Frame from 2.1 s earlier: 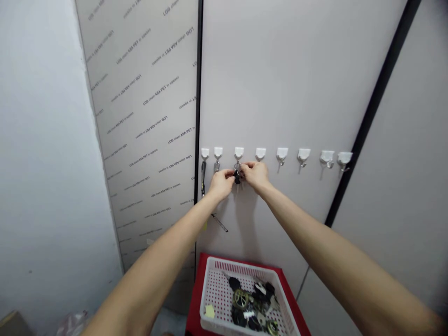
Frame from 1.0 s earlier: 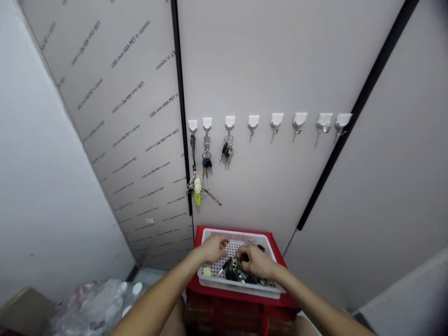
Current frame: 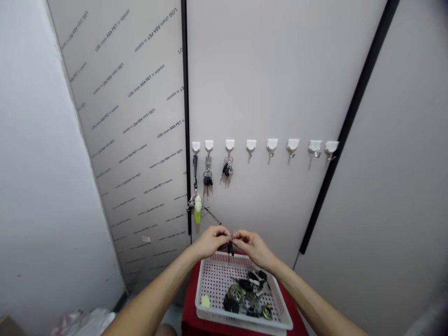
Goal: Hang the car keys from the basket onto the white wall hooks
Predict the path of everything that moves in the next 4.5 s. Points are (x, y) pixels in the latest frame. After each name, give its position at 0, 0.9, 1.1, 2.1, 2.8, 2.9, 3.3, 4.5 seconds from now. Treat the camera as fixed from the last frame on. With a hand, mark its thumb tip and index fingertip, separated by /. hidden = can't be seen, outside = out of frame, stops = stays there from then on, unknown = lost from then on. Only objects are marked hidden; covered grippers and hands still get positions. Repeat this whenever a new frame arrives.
black-headed keys on ring: (230, 245) (248, 167) stops
bunch of black car keys: (258, 278) (258, 278) (258, 278) (252, 292) (250, 267) (249, 267) (250, 260) (265, 184)
left hand: (231, 239)/(230, 243) (246, 175)/(247, 164) (239, 210)/(240, 198) (249, 299)/(253, 291) (253, 272)/(254, 276) (252, 273)/(252, 275) (247, 253)/(244, 261) (268, 190)/(266, 182)
right hand: (234, 241)/(232, 243) (253, 158)/(254, 161) (257, 192)/(254, 188) (260, 301)/(253, 292) (250, 259)/(245, 255) (250, 267)/(246, 261) (254, 258)/(256, 260) (268, 177)/(265, 182)

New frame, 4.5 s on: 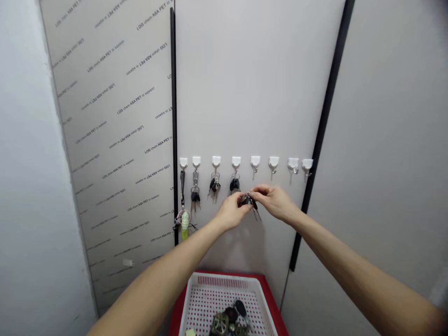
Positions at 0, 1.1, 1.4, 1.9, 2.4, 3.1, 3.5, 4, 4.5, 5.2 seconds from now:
bunch of black car keys: (249, 201) (254, 183) stops
keys with brass ornament: (227, 325) (227, 325) (233, 329) (230, 323) (227, 296) (234, 276) (232, 273) (237, 269) (237, 269) (277, 192)
left hand: (251, 207)/(249, 198) (234, 311)/(236, 295) (221, 329)/(230, 315) (214, 326)/(220, 319) (234, 281)/(235, 276) (235, 277)/(237, 268) (230, 265)/(230, 259) (234, 271)/(231, 257) (243, 270)/(243, 263) (271, 203)/(277, 193)
right hand: (250, 194)/(248, 199) (250, 291)/(240, 285) outside (242, 300)/(240, 308) (233, 315)/(225, 303) (235, 275)/(236, 279) (238, 268)/(238, 268) (242, 250)/(243, 252) (240, 242)/(243, 243) (283, 170)/(284, 169)

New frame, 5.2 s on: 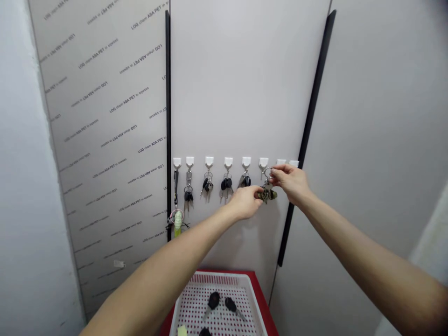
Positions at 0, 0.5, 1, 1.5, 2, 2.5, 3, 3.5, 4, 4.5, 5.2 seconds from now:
pair of large black car keys: (222, 302) (222, 302) (220, 299) (219, 301) (227, 289) (265, 226) (283, 179) (277, 189) stops
small black key set: (205, 332) (205, 332) (205, 332) (205, 332) (205, 332) (205, 332) (205, 332) (205, 332) (209, 331) (217, 303) (232, 286)
left hand: (260, 202)/(265, 192) (245, 221)/(249, 213) (207, 309)/(211, 295) (209, 307)/(212, 300) (228, 298)/(232, 290) (264, 241)/(266, 222) (276, 227)/(275, 209) (231, 318)/(236, 300) outside/(210, 330) (206, 311)/(218, 302) (228, 274)/(234, 262)
right hand: (271, 171)/(272, 170) (270, 178)/(266, 175) (231, 300)/(225, 294) (227, 303)/(225, 306) (230, 291)/(230, 288) (267, 212)/(267, 214) (288, 169)/(286, 171) (282, 204)/(278, 199) outside (214, 315)/(206, 303) (234, 276)/(233, 282)

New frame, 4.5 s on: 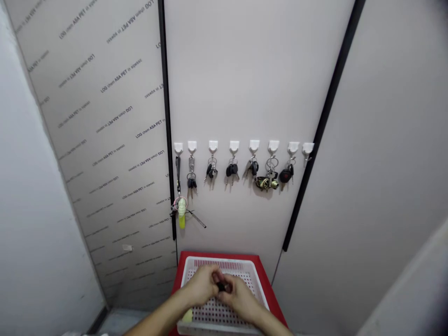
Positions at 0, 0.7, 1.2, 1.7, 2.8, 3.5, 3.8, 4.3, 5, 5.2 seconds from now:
black keys with silver clip: (192, 180) (192, 180) (192, 180) (192, 180) (192, 180) (192, 180) (201, 176) (207, 168) (204, 161) (222, 220)
black and silver key bunch: (211, 171) (211, 171) (211, 171) (211, 171) (211, 171) (211, 171) (211, 171) (211, 171) (215, 154) (222, 229)
black-headed keys on ring: (232, 170) (232, 170) (232, 170) (232, 170) (232, 170) (232, 170) (231, 168) (233, 155) (234, 163) (227, 154)
small black key set: (223, 286) (239, 272) (279, 224) (320, 160) (312, 163) stops
left hand: (212, 292)/(223, 284) (234, 260)/(240, 248) (243, 253)/(246, 243) (237, 254)/(241, 245) (228, 192)/(210, 157) (193, 184)/(182, 167) (202, 173)/(201, 171) (206, 157)/(207, 164) (213, 146)/(214, 154) (228, 209)/(226, 217)
right hand: (219, 297)/(211, 285) (240, 261)/(239, 267) (282, 216)/(279, 223) (320, 156)/(316, 162) (248, 198)/(257, 166) (257, 180)/(258, 167) (229, 172)/(235, 164) (239, 150)/(234, 155) (238, 153)/(237, 156) (233, 147)/(228, 148)

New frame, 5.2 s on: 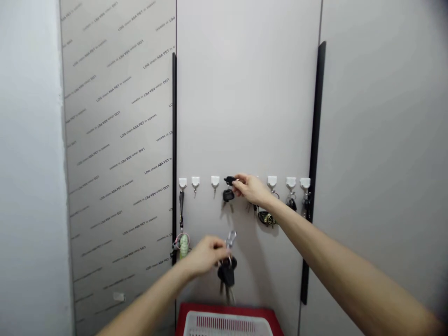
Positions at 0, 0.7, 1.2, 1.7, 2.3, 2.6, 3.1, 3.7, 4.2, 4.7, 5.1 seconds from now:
green charm keychain with black strap: (183, 243) (183, 243) (183, 243) (183, 243) (183, 243) (183, 243) (176, 236) (197, 297) outside outside outside
bunch of black car keys: (255, 203) (255, 203) (262, 193) (247, 302) hidden hidden hidden hidden hidden hidden hidden
keys with brass ornament: (267, 216) (267, 216) (292, 197) (261, 329) outside outside outside stops
pair of large black car keys: (292, 203) (292, 203) (292, 203) (292, 203) (310, 207) (312, 179) (247, 310) outside hidden hidden hidden
left hand: (233, 253)/(231, 262) (248, 236)/(242, 226) (255, 186)/(257, 188) (241, 286)/(245, 297) (278, 266)/(278, 258) (177, 205)/(174, 198) (178, 193)/(179, 196) (199, 232)/(200, 237) (228, 317)/(225, 320) outside outside
right hand: (234, 186)/(230, 187) (277, 216)/(277, 206) (281, 185)/(278, 188) (258, 295)/(256, 301) (303, 212)/(302, 205) (315, 184)/(309, 185) (262, 308)/(250, 313) outside outside outside outside

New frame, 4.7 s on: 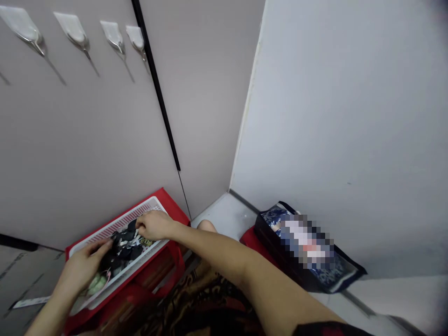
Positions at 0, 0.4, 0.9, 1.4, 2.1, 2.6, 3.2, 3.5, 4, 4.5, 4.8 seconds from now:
keys with brass ornament: (142, 239) (142, 239) (142, 239) (142, 239) (142, 239) (142, 239) (142, 239) (142, 236) (150, 230) stops
left hand: (112, 241)/(112, 245) (98, 246)/(98, 242) (94, 302)/(101, 292) (80, 297)/(87, 297) outside outside/(26, 206) (140, 241)/(141, 235) (142, 247)/(141, 231) (138, 243)/(141, 236) stops
right hand: (140, 230)/(136, 231) (137, 230)/(141, 234) (137, 234)/(140, 254) (124, 230)/(136, 251) (4, 113)/(17, 177) (51, 142)/(67, 183) (141, 231)/(145, 233) (145, 237)/(139, 232) (161, 223)/(156, 220) (159, 224)/(154, 224) (153, 216)/(151, 217)

